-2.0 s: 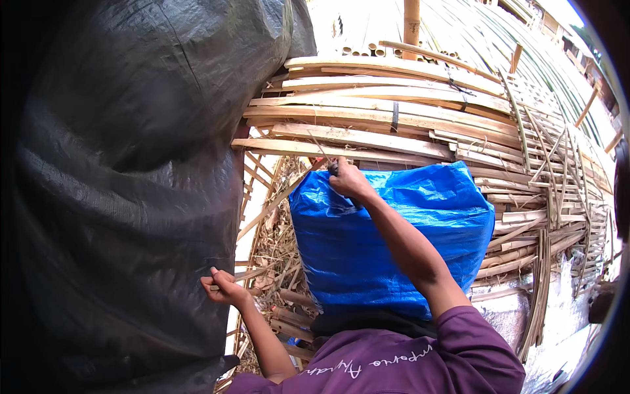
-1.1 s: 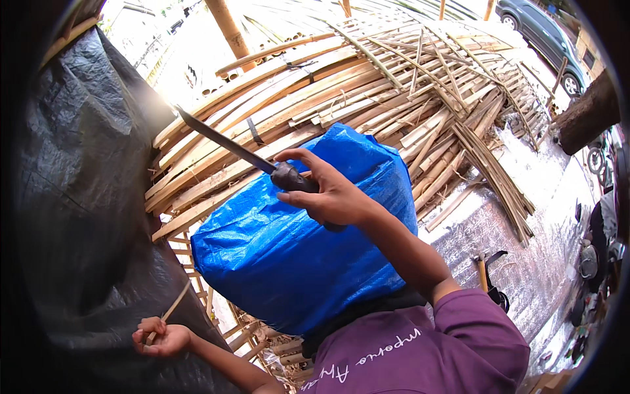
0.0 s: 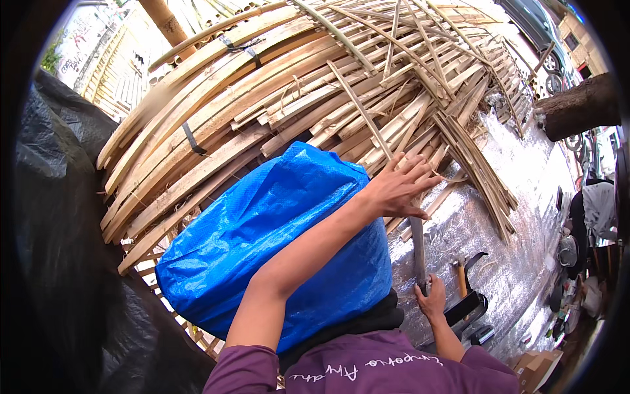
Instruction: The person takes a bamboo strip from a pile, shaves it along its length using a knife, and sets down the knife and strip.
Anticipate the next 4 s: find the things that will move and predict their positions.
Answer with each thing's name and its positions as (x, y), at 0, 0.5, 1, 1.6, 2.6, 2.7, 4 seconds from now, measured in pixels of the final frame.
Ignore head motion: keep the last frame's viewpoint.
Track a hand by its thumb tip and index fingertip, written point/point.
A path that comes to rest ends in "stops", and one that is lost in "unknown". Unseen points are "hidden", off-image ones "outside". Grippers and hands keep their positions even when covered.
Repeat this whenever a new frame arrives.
thin bamboo strip: (372, 126) (361, 134) stops
flat pale bamboo strip: hidden hidden hidden (469, 160) (87, 204) (94, 189) (92, 193)
left hand: (427, 218)/(438, 177) (198, 214)/(214, 198) (157, 294)/(148, 282) (155, 324)/(144, 313) (84, 163)/(63, 135) (95, 157)/(94, 135) (49, 179)/(51, 183)
right hand: (419, 286)/(430, 274) (475, 191)/(487, 178) (471, 172)/(483, 159) (451, 129)/(456, 124) (35, 173)/(34, 167) (42, 158)/(45, 151) (414, 269)/(431, 255)

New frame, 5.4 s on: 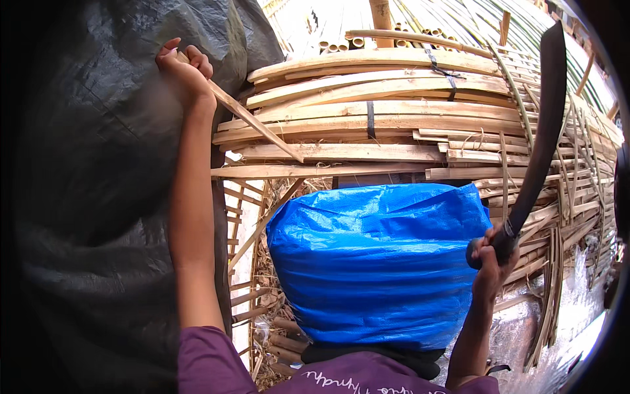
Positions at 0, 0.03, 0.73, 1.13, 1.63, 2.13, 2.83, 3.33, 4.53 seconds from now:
long knife with dark handle: (537, 167) (516, 152) (254, 126) (306, 152) (303, 150) (269, 143) (287, 158) (230, 121) (262, 149)
flat pale bamboo strip: (236, 108) (237, 109) (233, 106) (233, 103) (239, 109) (236, 114) (226, 117) (234, 111) (222, 120)
left hand: (172, 50)/(180, 39) (172, 52)/(179, 40) (172, 62)/(173, 52) (169, 62)/(171, 51) (170, 68)/(167, 57) (161, 78)/(164, 68) (159, 70)/(160, 58) (171, 66)/(183, 53) (151, 85)/(155, 73)
right hand: (484, 244)/(492, 230) (466, 234)/(475, 220) (281, 172)/(285, 165) (322, 189)/(321, 183) (318, 188)/(315, 181) (305, 185)/(301, 179) (321, 188)/(314, 180) (268, 167)/(271, 162) (295, 185)/(294, 181)

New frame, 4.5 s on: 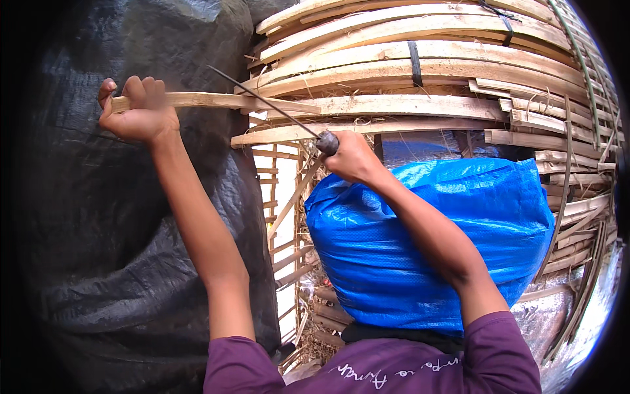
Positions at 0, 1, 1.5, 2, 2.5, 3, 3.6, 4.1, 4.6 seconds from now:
long knife with dark handle: (283, 114) (269, 117) (303, 121) (333, 125) (343, 124) (350, 128) (337, 125) (303, 126) (305, 124)
flat pale bamboo strip: (219, 99) (223, 102) (219, 108) (221, 111) (223, 110) (225, 114) (226, 119) (222, 114) (224, 110)
left hand: (116, 96)/(116, 81) (117, 94)/(117, 82) (114, 108)/(117, 97) (113, 113)/(117, 101) (114, 115)/(117, 103) (114, 121)/(117, 109) (115, 132)/(117, 123) (115, 119)/(115, 109) (114, 113)/(115, 103)
right hand: (329, 154)/(327, 149) (325, 155)/(323, 149) (350, 155)/(351, 150) (365, 155)/(369, 148) (374, 159)/(380, 152) (380, 161)/(385, 156) (367, 159)/(369, 154) (350, 161)/(352, 157) (352, 160)/(357, 156)

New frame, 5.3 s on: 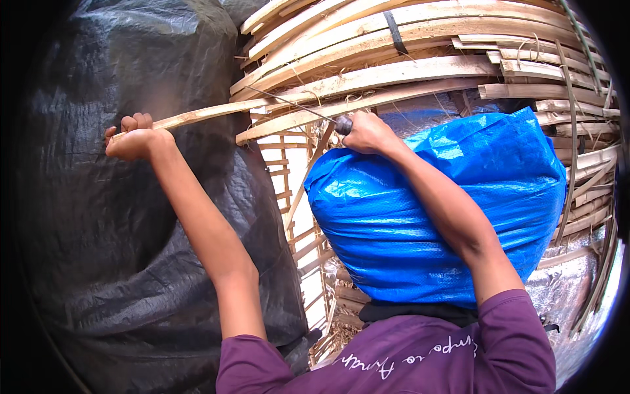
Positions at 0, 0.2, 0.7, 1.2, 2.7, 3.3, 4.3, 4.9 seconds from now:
long knife with dark handle: (307, 109) (328, 110) (331, 110) (310, 113) (223, 117) (247, 116) (297, 123) (241, 132)
flat pale bamboo strip: (214, 111) (215, 109) (216, 109) (212, 112) (212, 105) (207, 115) (204, 125) (203, 132)
left hand: (117, 134)/(116, 129) (117, 133)/(116, 130) (117, 132)/(115, 128) (119, 136)/(115, 132) (109, 133)/(120, 119) (111, 141)/(119, 128) (118, 154)/(119, 149) (122, 166)/(123, 160)
right hand: (352, 140)/(358, 136) (361, 138)/(367, 134) (358, 137)/(363, 134) (349, 139)/(352, 134) (281, 153)/(277, 145) (303, 147)/(301, 142) (335, 149)/(334, 144) (298, 155)/(296, 151)

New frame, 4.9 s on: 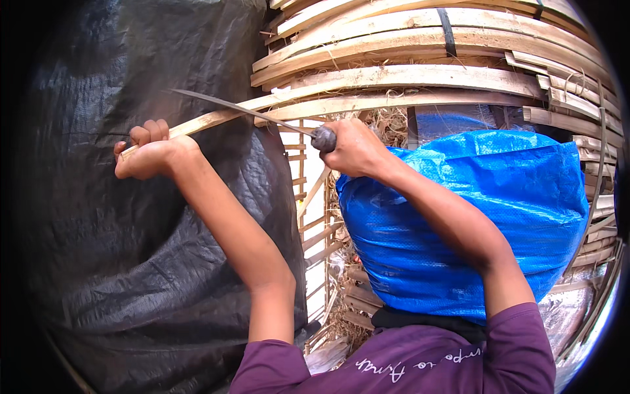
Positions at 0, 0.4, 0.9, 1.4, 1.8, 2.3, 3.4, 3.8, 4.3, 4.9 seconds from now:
long knife with dark handle: (268, 118) (269, 119) (279, 115) (332, 101) (332, 106) (260, 127) (308, 102) (355, 96) (252, 127) (236, 119)
flat pale bamboo strip: (224, 115) (224, 119) (229, 116) (233, 113) (230, 116) (236, 113) (240, 110) (245, 109) (240, 113) (238, 103)
left hand: (125, 152)/(127, 143) (126, 158)/(127, 149) (126, 156)/(127, 148) (123, 152)/(126, 144) (124, 156)/(125, 147) (121, 154)/(127, 149) (117, 150)/(124, 143) (121, 153)/(126, 146) (120, 167)/(129, 160) (113, 162)/(129, 153)
right hand: (332, 151)/(329, 145) (335, 151)/(333, 143) (341, 149)/(337, 141) (371, 137)/(374, 132) (369, 141)/(369, 136) (332, 151)/(328, 144) (360, 138)/(363, 133) (385, 132)/(389, 130) (326, 161)/(324, 153) (322, 156)/(320, 149)

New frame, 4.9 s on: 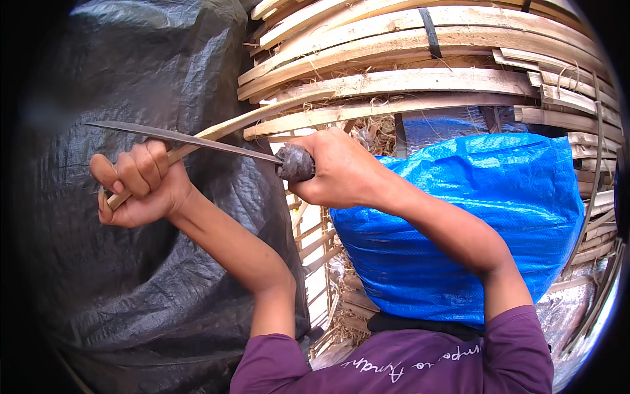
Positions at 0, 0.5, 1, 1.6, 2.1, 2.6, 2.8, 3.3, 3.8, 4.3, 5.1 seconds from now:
long knife with dark handle: (217, 145) (232, 136) (322, 102) (345, 103) (341, 99) (350, 91) (361, 82) (310, 75) (293, 95) (298, 101) (234, 150)
flat pale bamboo strip: (215, 132) (222, 132) (221, 127) (225, 129) (223, 133) (221, 138) (219, 136) (214, 137) (219, 137) (220, 132) (229, 143)
left hand: (103, 202)/(118, 191) (103, 205)/(118, 195) (102, 196)/(118, 186) (106, 194)/(120, 190) (116, 192)/(126, 191) (117, 187)/(136, 198) (118, 183)/(139, 198) (107, 186)/(140, 194) (104, 205)/(137, 190) (94, 216)/(133, 181) (114, 200)/(146, 204)
right hand: (304, 177)/(302, 168) (314, 172)/(315, 164) (359, 141)/(364, 138) (369, 142)/(373, 141) (374, 137)/(379, 134) (373, 135)/(376, 132) (373, 126)/(379, 130) (350, 135)/(357, 132) (342, 147)/(340, 136) (344, 147)/(346, 138) (317, 173)/(313, 165)

